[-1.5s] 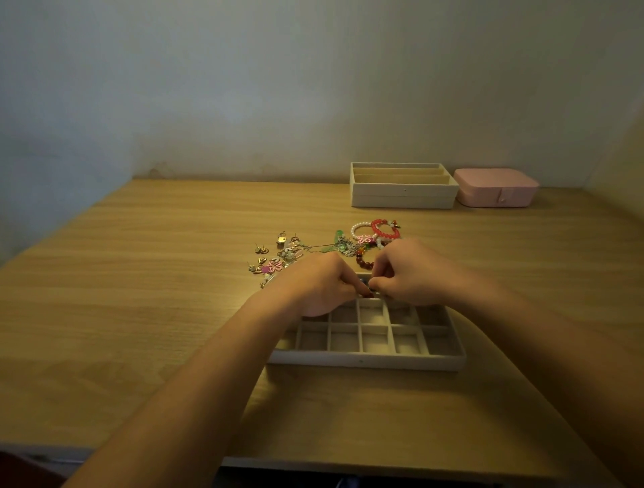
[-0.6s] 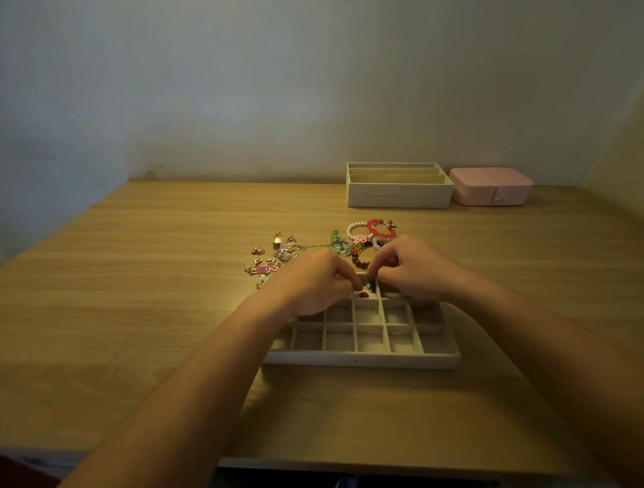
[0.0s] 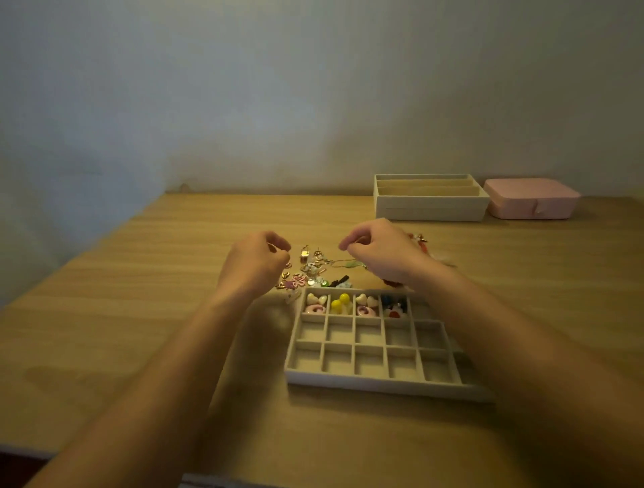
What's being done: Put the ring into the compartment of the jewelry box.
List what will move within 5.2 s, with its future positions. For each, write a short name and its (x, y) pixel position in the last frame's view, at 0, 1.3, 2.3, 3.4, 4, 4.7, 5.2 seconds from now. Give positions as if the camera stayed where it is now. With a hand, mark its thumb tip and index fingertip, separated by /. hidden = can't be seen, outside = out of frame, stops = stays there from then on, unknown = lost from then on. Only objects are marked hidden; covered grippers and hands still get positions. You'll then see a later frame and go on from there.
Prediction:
ring with black stone: (304, 255) (298, 240) (309, 228) (421, 309) (416, 312) stops
left hand: (282, 252)/(291, 247) (287, 238)/(293, 229) (306, 226)/(302, 219) (391, 305)/(405, 288) (380, 296)/(417, 293) (335, 259)/(348, 255) (302, 254)/(306, 251)
right hand: (349, 243)/(334, 247) (298, 241)/(295, 232) (312, 229)/(309, 224) (419, 303)/(415, 296) (420, 299)/(408, 293) (372, 252)/(363, 250) (330, 239)/(315, 236)

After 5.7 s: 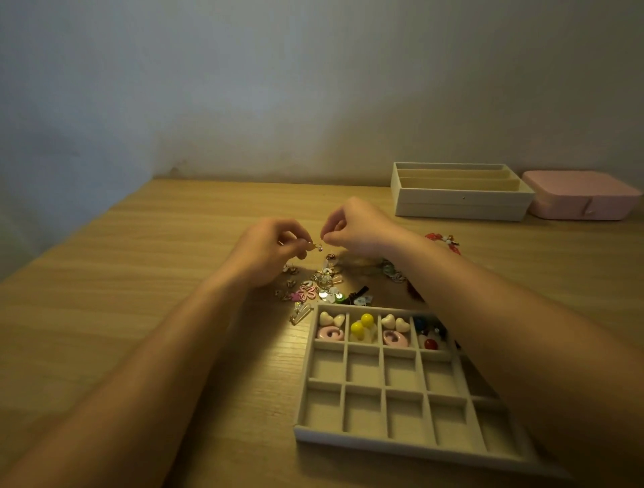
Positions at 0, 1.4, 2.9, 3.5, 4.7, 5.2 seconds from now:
ring with black stone: (311, 246) (413, 244) (473, 341) (471, 341) (461, 341) (461, 341)
left hand: (305, 244)/(312, 245) (417, 253)/(413, 235) (445, 315)/(470, 327) (457, 327)/(468, 327) (306, 251)/(319, 249) (299, 266)/(298, 265)
right hand: (322, 235)/(318, 238) (411, 254)/(409, 241) (469, 325)/(458, 324) (475, 326)/(460, 330) (370, 252)/(357, 257) (329, 231)/(322, 238)

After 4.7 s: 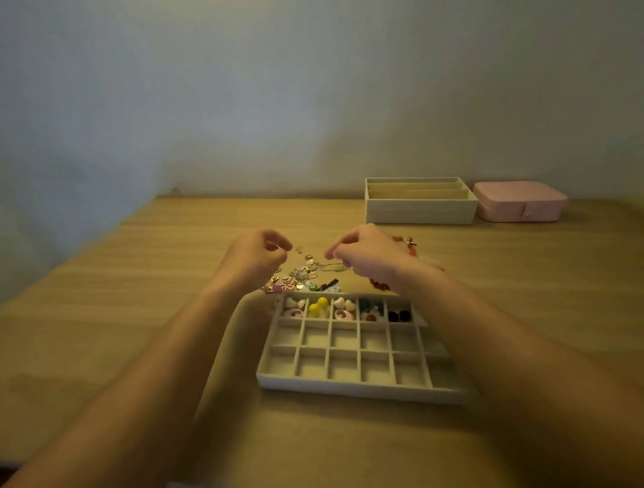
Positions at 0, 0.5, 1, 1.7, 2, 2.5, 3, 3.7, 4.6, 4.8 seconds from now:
small gold ring: hidden (275, 276) (293, 247) (309, 246) (305, 243) (308, 246) (310, 250) hidden (423, 273) (426, 283)
left hand: (284, 251)/(294, 248) (281, 265)/(280, 265) (291, 234)/(298, 238) (306, 248)/(306, 237) (301, 249)/(302, 237) (308, 251)/(306, 237) (309, 249)/(305, 237) (350, 242)/(342, 226) (423, 278)/(416, 275) (424, 284)/(420, 276)
right hand: (332, 248)/(323, 253) (302, 234)/(297, 240) (317, 239)/(306, 230) (309, 260)/(320, 244) (313, 259)/(313, 243) (314, 244)/(314, 243) (317, 252)/(307, 244) (343, 231)/(342, 228) (420, 273)/(415, 267) (423, 280)/(417, 276)

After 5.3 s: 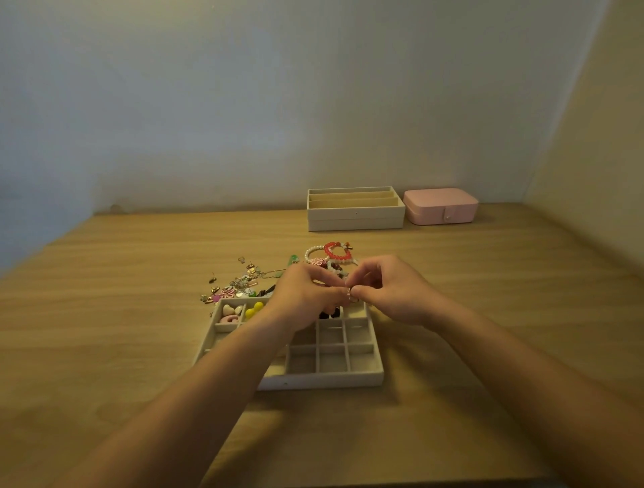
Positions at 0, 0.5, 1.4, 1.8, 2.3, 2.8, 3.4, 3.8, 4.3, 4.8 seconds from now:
small gold ring: (349, 293) (346, 310) (347, 313) (347, 313) hidden hidden hidden (350, 315) stops
left hand: (351, 290)/(348, 289) (326, 286)/(330, 282) (326, 290)/(338, 288) (332, 294)/(354, 298) (332, 298)/(358, 302) (326, 300)/(354, 300) (335, 296)/(355, 293) (306, 280)/(328, 284) (279, 267)/(296, 269) (185, 271)/(203, 261)
right hand: (349, 289)/(344, 286) (345, 306)/(337, 304) (346, 303)/(338, 299) (361, 290)/(349, 286) (370, 298)/(350, 284) (365, 306)/(345, 298) (372, 306)/(352, 299) (368, 293)/(349, 288) (349, 269)/(334, 266) (259, 253)/(239, 252)

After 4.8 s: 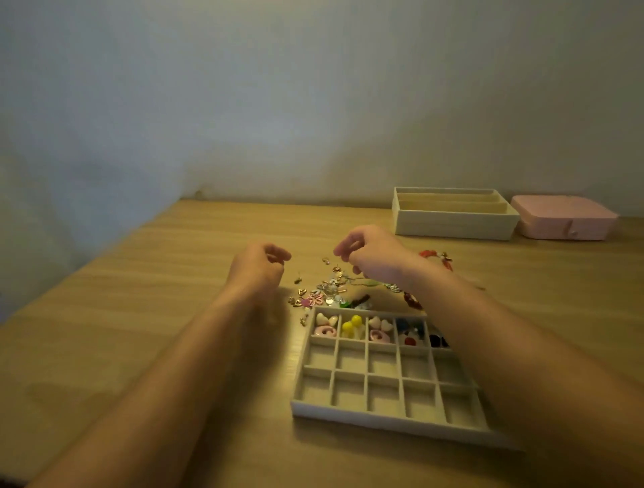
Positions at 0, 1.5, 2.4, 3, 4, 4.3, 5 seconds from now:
small gold ring: (298, 281) hidden (326, 243) (393, 238) (497, 279) (494, 287) (478, 303)
left hand: (273, 268)/(291, 259) (317, 269)/(319, 264) (334, 250)/(327, 239) (393, 240)/(389, 238) (494, 287)/(491, 270) (487, 290)/(484, 281) (473, 300)/(473, 291)
right hand: (354, 257)/(334, 255) (331, 259)/(328, 259) (330, 240)/(327, 232) (394, 234)/(388, 234) (487, 280)/(484, 275) (488, 283)/(479, 284) (474, 299)/(466, 301)

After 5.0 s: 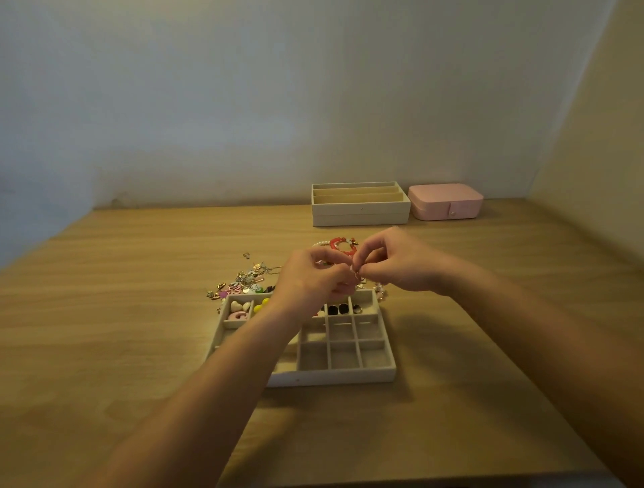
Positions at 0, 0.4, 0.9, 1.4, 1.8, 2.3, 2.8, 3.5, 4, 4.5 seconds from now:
small gold ring: (357, 273) (360, 284) (363, 298) (366, 310) (365, 310) (364, 309) (364, 309) (364, 309) hidden hidden
left hand: (354, 271)/(354, 264) (335, 267)/(341, 264) (334, 266)/(342, 265) (329, 263)/(341, 264) (332, 262)/(344, 265) (331, 277)/(351, 287) (336, 285)/(354, 289) (330, 282)/(342, 287) (219, 269)/(229, 267) (197, 254)/(205, 245)
right hand: (358, 271)/(351, 274) (365, 299)/(353, 303) (360, 298)/(351, 299) (358, 295)/(352, 294) (359, 296)/(355, 299) (374, 282)/(357, 288) (369, 295)/(351, 300) (360, 276)/(347, 283) (286, 253)/(271, 247) (237, 252)/(241, 246)

